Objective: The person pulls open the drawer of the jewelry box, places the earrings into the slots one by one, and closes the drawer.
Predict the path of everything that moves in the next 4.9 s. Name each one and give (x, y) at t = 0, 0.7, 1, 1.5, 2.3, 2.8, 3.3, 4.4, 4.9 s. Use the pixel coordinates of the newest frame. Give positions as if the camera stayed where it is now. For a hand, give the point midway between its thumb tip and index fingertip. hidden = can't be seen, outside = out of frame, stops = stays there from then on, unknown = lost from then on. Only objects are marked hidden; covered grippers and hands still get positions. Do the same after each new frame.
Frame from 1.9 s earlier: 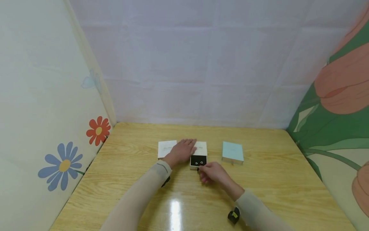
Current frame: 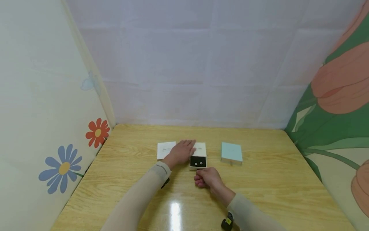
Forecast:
right hand: (200, 175) (199, 174) (199, 173) (199, 173) (199, 171) (199, 170) stops

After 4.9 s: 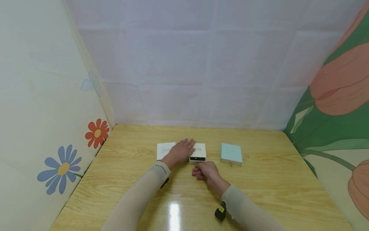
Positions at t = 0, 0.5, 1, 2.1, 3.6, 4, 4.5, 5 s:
right hand: (199, 167) (199, 166) (199, 166) (198, 165) (198, 163) (199, 164) (203, 164) (215, 164)

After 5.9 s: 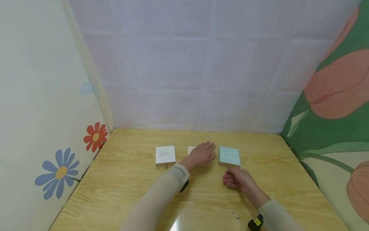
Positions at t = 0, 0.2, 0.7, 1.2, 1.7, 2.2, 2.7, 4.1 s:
left hand: (219, 151) (222, 152) (226, 152) (227, 153) unknown

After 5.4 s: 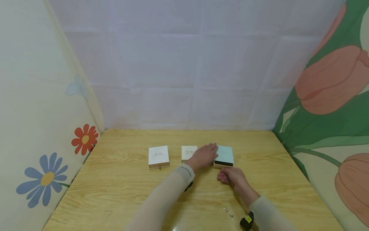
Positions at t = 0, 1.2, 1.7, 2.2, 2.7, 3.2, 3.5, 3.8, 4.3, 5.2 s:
right hand: (225, 172) (226, 175) (227, 177) (227, 178) (226, 179) (226, 180) (226, 180) (226, 180) (225, 183) (223, 205)

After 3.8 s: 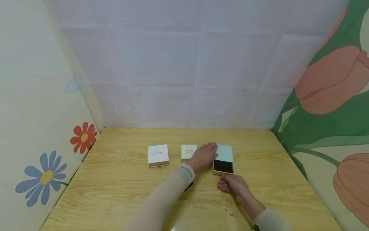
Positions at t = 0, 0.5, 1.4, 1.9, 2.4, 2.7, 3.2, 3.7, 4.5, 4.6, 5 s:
small pearl earring: (225, 209) (225, 209) (225, 209) (225, 209) (225, 209) (225, 209) (225, 209) (224, 204) (224, 197) (224, 195) (225, 188)
right hand: (225, 179) (224, 182) (223, 204) (222, 206) (223, 209) (223, 209) (224, 209) (227, 209) (226, 200) (227, 198) (229, 192)

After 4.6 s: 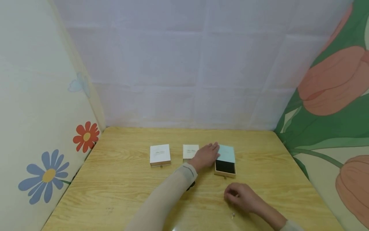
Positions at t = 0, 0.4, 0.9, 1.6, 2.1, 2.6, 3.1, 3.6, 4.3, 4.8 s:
small pearl earring: (225, 195) (227, 188) (228, 179) (232, 170) (232, 165) (235, 162) (233, 162) (231, 164) stops
right hand: (228, 199) (231, 193) (232, 184) (236, 174) (237, 168) (239, 163) (237, 163) (235, 166) (234, 167) (233, 169)

